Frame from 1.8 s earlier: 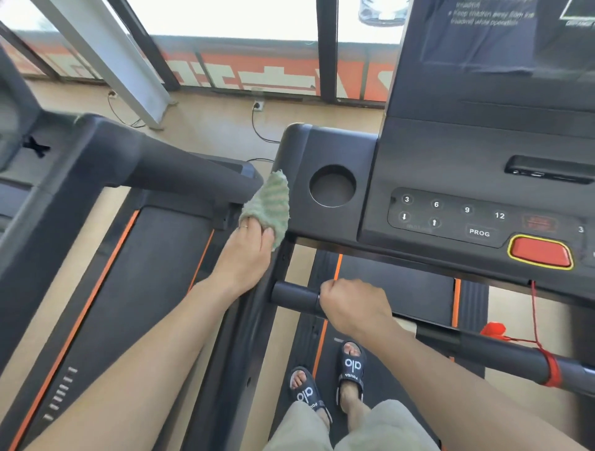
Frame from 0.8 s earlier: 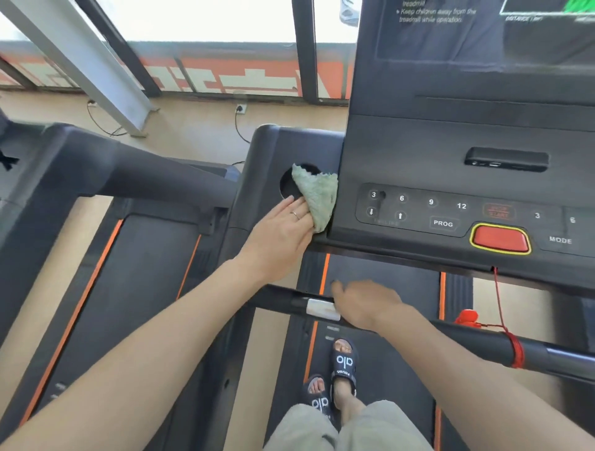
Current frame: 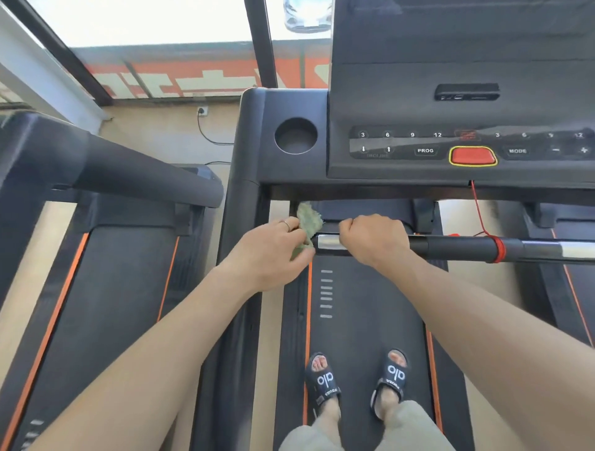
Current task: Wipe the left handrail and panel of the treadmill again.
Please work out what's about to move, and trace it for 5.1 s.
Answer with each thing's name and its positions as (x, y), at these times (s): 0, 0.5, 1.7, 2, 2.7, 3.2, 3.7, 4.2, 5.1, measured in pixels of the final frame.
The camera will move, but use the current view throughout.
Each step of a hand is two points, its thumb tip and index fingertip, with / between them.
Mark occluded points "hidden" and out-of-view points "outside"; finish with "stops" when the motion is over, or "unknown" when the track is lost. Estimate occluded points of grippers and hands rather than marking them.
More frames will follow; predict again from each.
green cleaning cloth: (306, 228) (303, 230) (300, 225) (307, 235) (325, 240) (322, 245) (323, 243) (347, 242) (393, 242)
left hand: (308, 243)/(292, 255) (302, 224)/(297, 223) (280, 237)/(294, 186) (278, 227)/(293, 195) (307, 265)/(322, 224) (323, 251)/(317, 234) (314, 250)/(314, 236) (323, 255)/(330, 241) (439, 251)/(445, 237)
right hand: (368, 236)/(360, 235) (367, 237)/(363, 241) (306, 234)/(313, 221) (318, 238)/(302, 231) (335, 212)/(335, 207) (412, 229)/(396, 208) (417, 230)/(404, 206) (469, 228)/(455, 222) (538, 220)/(506, 225)

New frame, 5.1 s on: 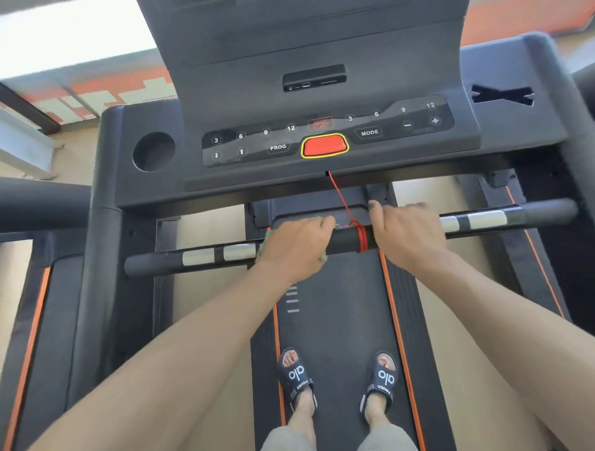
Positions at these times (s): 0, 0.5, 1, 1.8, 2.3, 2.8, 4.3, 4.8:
green cleaning cloth: (270, 244) (306, 247) (321, 224) (312, 242) (323, 233) (345, 237) (392, 231) (412, 230)
left hand: (318, 245)/(323, 230) (308, 241)/(304, 232) (320, 199)/(338, 192) (344, 255)/(341, 242) (348, 238)/(348, 228) (361, 250)/(338, 228) (396, 243)/(383, 225) (408, 240)/(399, 224)
right hand: (390, 202)/(379, 208) (380, 204)/(388, 230) (381, 207)/(389, 229) (385, 208)/(389, 231) (383, 206)/(389, 234) (383, 217)/(392, 232) (521, 198)/(504, 210) (522, 192)/(502, 210)

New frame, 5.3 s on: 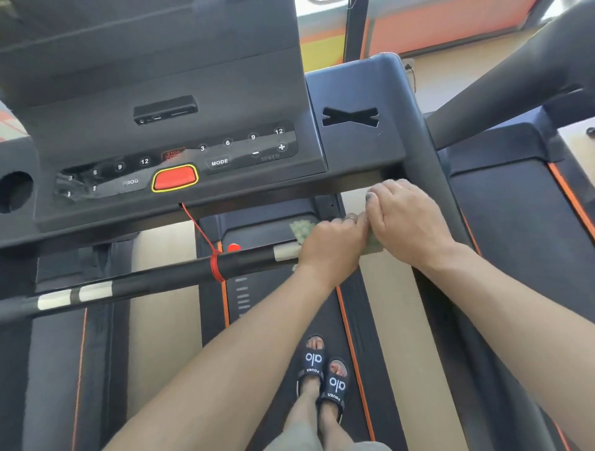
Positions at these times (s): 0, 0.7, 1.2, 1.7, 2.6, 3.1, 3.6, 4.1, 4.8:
green cleaning cloth: (307, 234) (343, 221) (369, 226) (371, 246) (397, 244) (355, 125) (381, 104) (369, 136) (379, 175)
left hand: (337, 251)/(347, 232) (393, 226)/(395, 226) (386, 250)/(364, 205) (387, 240)/(360, 231) (379, 232)/(393, 211) (335, 82)/(324, 87) (387, 135)/(371, 117) (355, 152)/(358, 141) (359, 197)/(370, 163)
right hand: (378, 198)/(378, 203) (419, 175)/(413, 148) (473, 191)/(464, 172) (482, 216)/(459, 229) (480, 218)/(462, 230) (424, 146)/(424, 124) (406, 129)/(413, 113) (408, 129)/(413, 111) (429, 114)/(420, 107)

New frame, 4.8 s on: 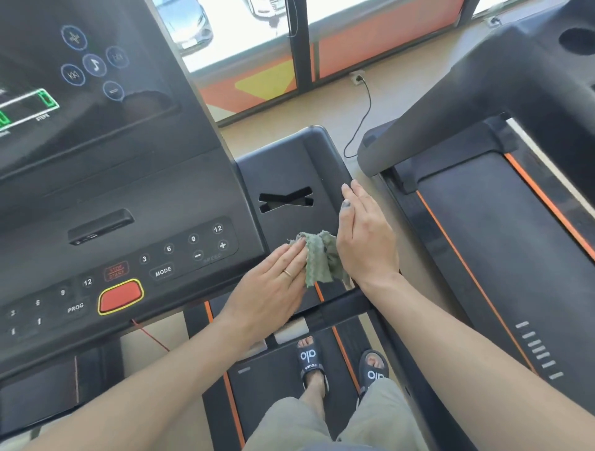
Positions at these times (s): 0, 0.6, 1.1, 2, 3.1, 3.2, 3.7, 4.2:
green cleaning cloth: (320, 256) (332, 271) (308, 277) (321, 155) (303, 142) (271, 136) (282, 149) (366, 223)
left hand: (305, 280)/(309, 245) (302, 268)/(334, 255) (276, 278)/(310, 262) (317, 180)/(306, 148) (289, 169)/(281, 140) (278, 155)/(258, 134) (288, 173)/(263, 147) (367, 263)/(362, 221)
right hand: (350, 202)/(345, 184) (350, 201)/(346, 183) (351, 201)/(347, 183) (350, 200)/(345, 182) (329, 170)/(334, 150) (327, 170)/(336, 144) (329, 164)/(335, 141) (381, 207)/(355, 216)

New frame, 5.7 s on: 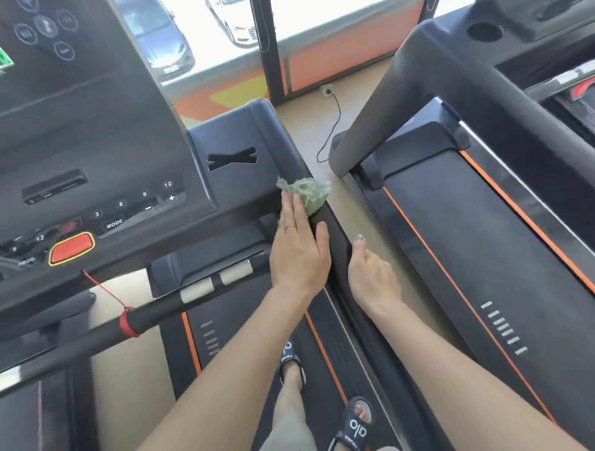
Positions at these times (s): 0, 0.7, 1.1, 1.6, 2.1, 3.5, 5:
green cleaning cloth: (307, 194) (327, 296) (322, 276) (369, 370) (403, 395) outside (398, 335)
left hand: (317, 222)/(295, 197) (356, 316)/(338, 298) (343, 289)/(322, 265) (410, 405)/(377, 362) (425, 433)/(432, 392) outside (367, 295)/(334, 303)
right hand: (365, 236)/(351, 251) (379, 273)/(362, 263) (387, 300)/(376, 277) (388, 298)/(374, 278) (428, 343)/(399, 339) outside (407, 343)/(391, 318)

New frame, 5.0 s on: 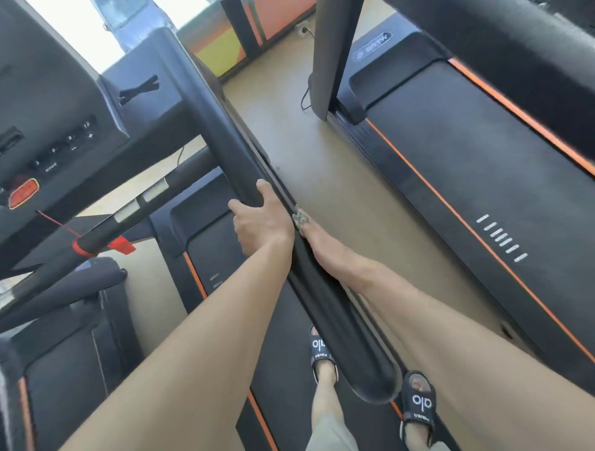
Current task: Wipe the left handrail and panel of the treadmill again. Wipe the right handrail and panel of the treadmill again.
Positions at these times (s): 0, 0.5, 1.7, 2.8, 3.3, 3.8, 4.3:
green cleaning cloth: (300, 219) (276, 172) (359, 294) (357, 354) (340, 373) (354, 388) (474, 293)
left hand: (255, 182)/(242, 201) (257, 181)/(248, 201) (239, 195)/(250, 203) (271, 233)/(254, 229) (273, 237)/(259, 236) (269, 238)/(266, 240) (375, 212)/(348, 195)
right hand: (302, 220)/(298, 207) (276, 172)/(269, 177) (356, 297)/(340, 289) (350, 366)/(350, 334) (386, 363)/(367, 353) (381, 378)/(362, 369) (483, 259)/(476, 252)

